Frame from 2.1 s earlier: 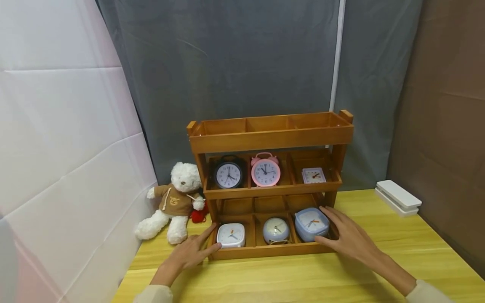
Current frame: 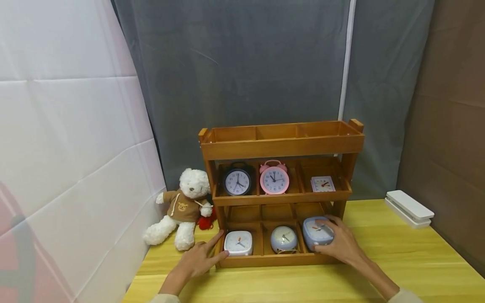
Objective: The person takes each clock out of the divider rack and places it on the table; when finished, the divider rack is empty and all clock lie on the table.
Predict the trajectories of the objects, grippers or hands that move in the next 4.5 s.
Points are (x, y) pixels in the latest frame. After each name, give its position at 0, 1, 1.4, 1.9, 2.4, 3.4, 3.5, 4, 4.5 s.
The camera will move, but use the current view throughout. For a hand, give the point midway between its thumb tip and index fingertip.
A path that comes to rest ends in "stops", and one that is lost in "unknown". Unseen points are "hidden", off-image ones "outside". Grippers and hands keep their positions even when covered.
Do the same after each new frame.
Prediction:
light blue square alarm clock: (318, 232) (338, 228) (367, 227) (359, 218) (354, 210) stops
right hand: (303, 232) (323, 228) (350, 228) (343, 218) (336, 211) (332, 220) (326, 222) (291, 228) (270, 234)

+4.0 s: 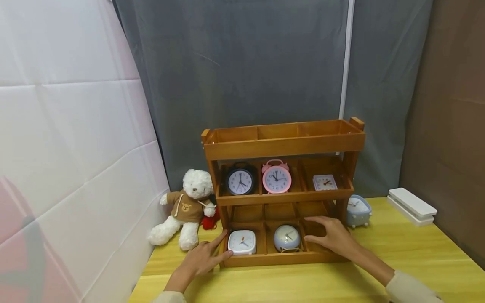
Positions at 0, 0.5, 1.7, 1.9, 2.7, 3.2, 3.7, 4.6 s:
round silver-blue alarm clock: (286, 238) (287, 238) (295, 229) (305, 228) (374, 235) (388, 236) (385, 223) (381, 214)
right hand: (294, 227) (273, 233) (277, 226) (287, 226) (353, 231) (369, 231) (371, 219) (365, 206)

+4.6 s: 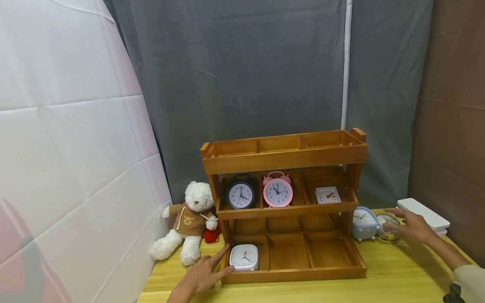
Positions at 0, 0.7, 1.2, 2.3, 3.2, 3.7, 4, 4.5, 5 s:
white rounded square clock: (244, 258) (244, 258) (244, 258) (244, 258) (243, 256) (245, 255) (251, 252) (273, 253) (310, 249)
right hand: (372, 218) (359, 220) (333, 230) (254, 250) (230, 258) (230, 259) (236, 254) (259, 254) (294, 250)

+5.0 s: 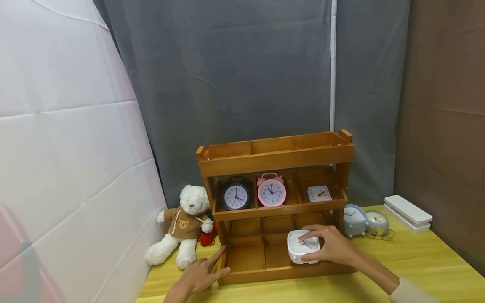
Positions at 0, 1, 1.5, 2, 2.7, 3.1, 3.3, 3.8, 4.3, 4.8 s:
white rounded square clock: (304, 246) (365, 238) (374, 249) (370, 250) (363, 248) stops
right hand: (289, 248) (349, 240) (359, 250) (355, 251) (347, 249) (343, 228) (339, 214) (318, 189) (306, 187) (302, 191)

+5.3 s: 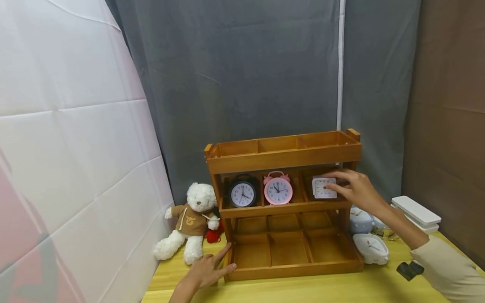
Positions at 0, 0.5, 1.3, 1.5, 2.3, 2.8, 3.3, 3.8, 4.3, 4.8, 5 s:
small lilac square clock: (324, 188) (349, 197) (400, 229) (403, 238) (397, 248) (395, 247) stops
right hand: (313, 183) (339, 191) (387, 221) (390, 229) (387, 237) (385, 235) (367, 223) (342, 208) (326, 195) (294, 188) (283, 187)

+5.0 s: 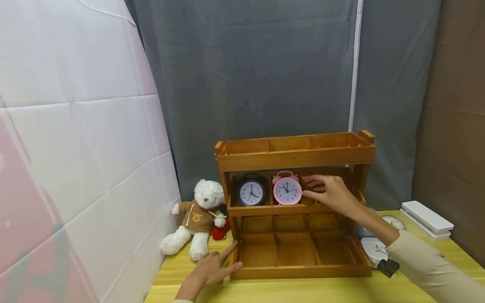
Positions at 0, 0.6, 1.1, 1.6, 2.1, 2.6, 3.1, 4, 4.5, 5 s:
pink twin-bell alarm clock: (287, 190) (287, 190) (286, 190) (297, 187) (313, 192) (337, 202) (359, 218) (415, 264) (432, 285) (430, 286)
right hand: (292, 187) (279, 187) (281, 184) (293, 178) (311, 184) (334, 194) (355, 209) (406, 252) (421, 267) (417, 269)

